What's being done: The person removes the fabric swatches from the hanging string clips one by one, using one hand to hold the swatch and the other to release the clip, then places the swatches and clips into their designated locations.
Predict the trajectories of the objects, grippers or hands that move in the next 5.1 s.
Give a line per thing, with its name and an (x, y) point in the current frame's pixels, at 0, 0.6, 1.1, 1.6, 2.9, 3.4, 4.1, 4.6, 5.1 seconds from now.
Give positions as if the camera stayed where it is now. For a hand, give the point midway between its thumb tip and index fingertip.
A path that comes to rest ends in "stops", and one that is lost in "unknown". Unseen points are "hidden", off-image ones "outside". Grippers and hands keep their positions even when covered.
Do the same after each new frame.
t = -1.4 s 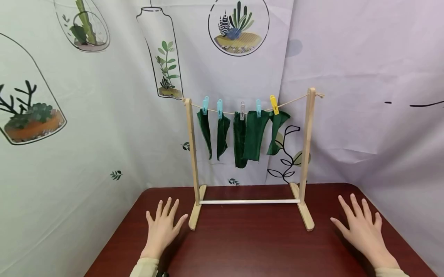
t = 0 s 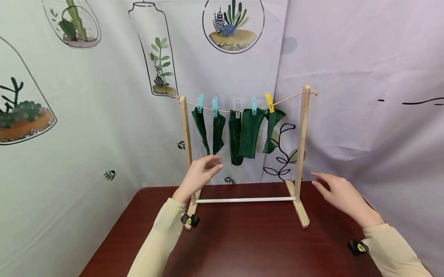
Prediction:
yellow clothespin: (270, 103) (270, 103) (270, 103) (270, 103) (270, 103) (271, 104) (272, 88) (271, 84) (250, 83)
narrow green fabric swatch: (272, 129) (272, 129) (272, 129) (272, 129) (271, 128) (276, 130) (280, 134) (282, 135) (286, 135)
left hand: (220, 164) (240, 134) (255, 116) (263, 102) (269, 94) (271, 96) (270, 79) (266, 73) (246, 73)
right hand: (312, 180) (306, 152) (299, 133) (291, 119) (279, 111) (279, 109) (281, 109) (284, 109) (291, 108)

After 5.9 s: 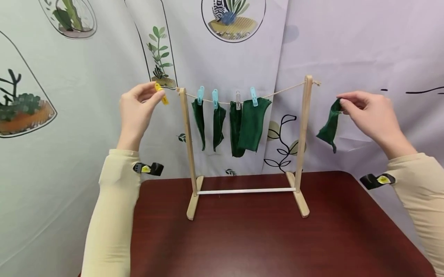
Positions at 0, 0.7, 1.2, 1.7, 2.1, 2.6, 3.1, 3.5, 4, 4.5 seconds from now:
yellow clothespin: (162, 95) (152, 145) (156, 174) (161, 194) (165, 196) (166, 200) (167, 203) (169, 204) (171, 205) (173, 204)
narrow green fabric swatch: (330, 127) (341, 158) (339, 187) (334, 205) (323, 201) (322, 199) (318, 200) (317, 202) stops
left hand: (157, 85) (146, 139) (150, 169) (157, 189) (160, 192) (161, 196) (162, 199) (165, 201) (168, 201) (169, 201)
right hand: (341, 97) (353, 137) (349, 169) (343, 187) (331, 184) (322, 179) (316, 182) (309, 186) (306, 186) (316, 196)

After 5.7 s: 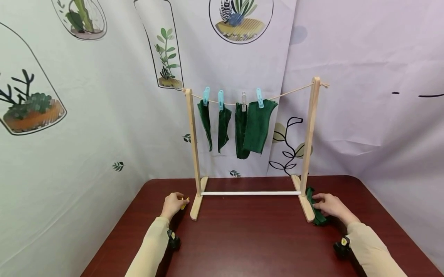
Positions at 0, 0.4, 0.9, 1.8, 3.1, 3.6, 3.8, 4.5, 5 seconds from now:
left hand: (181, 201) (181, 201) (181, 201) (175, 202) (165, 141) (197, 120) (217, 111) (252, 95) (259, 86)
right hand: (313, 204) (313, 204) (313, 204) (319, 205) (325, 136) (305, 122) (295, 119) (278, 111) (272, 108)

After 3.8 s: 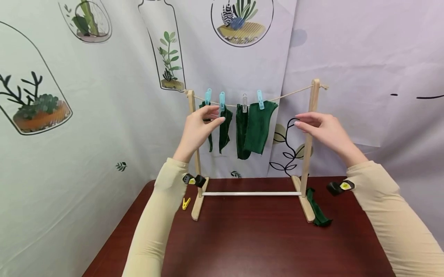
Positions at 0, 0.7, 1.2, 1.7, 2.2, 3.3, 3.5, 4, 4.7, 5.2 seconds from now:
light blue clothespin: (260, 99) (260, 99) (260, 99) (260, 100) (261, 101) (262, 103) (263, 103) (263, 95) (254, 95) (220, 97)
wide green fabric swatch: (259, 127) (259, 127) (259, 127) (259, 127) (258, 129) (259, 130) (259, 130) (264, 130) (281, 139) (309, 136)
left hand: (219, 112) (253, 97) (260, 88) (262, 91) (262, 91) (263, 93) (264, 94) (263, 85) (254, 86) (218, 88)
right hand: (295, 120) (278, 112) (272, 109) (269, 112) (269, 111) (269, 107) (269, 108) (269, 107) (286, 112) (316, 110)

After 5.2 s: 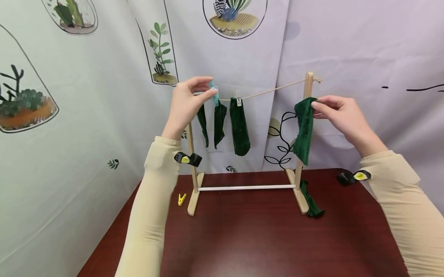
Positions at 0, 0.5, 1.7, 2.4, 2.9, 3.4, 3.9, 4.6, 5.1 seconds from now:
light blue clothespin: (214, 92) (170, 102) (156, 157) (160, 182) (161, 191) (163, 196) (165, 198) (169, 198) (173, 196)
wide green fabric swatch: (304, 130) (333, 133) (345, 174) (337, 191) (331, 195) (329, 200) (326, 198) stops
left hand: (211, 82) (167, 93) (151, 152) (156, 177) (158, 187) (159, 193) (162, 195) (164, 196) (169, 196)
right hand: (310, 103) (342, 108) (353, 157) (348, 176) (338, 178) (333, 182) (326, 185) (321, 188) (321, 189)

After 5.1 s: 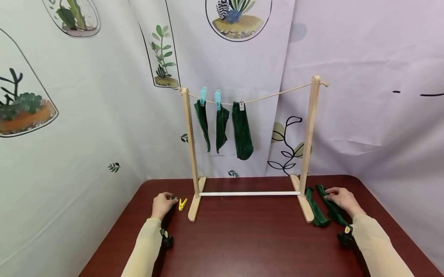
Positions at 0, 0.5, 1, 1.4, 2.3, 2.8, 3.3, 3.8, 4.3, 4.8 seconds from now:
left hand: (169, 200) (170, 200) (169, 201) (158, 204) (157, 159) (177, 136) (195, 111) (217, 94) (233, 90) (237, 90)
right hand: (326, 196) (327, 196) (329, 196) (337, 198) (336, 161) (316, 142) (288, 127) (268, 123) (250, 126) (239, 130)

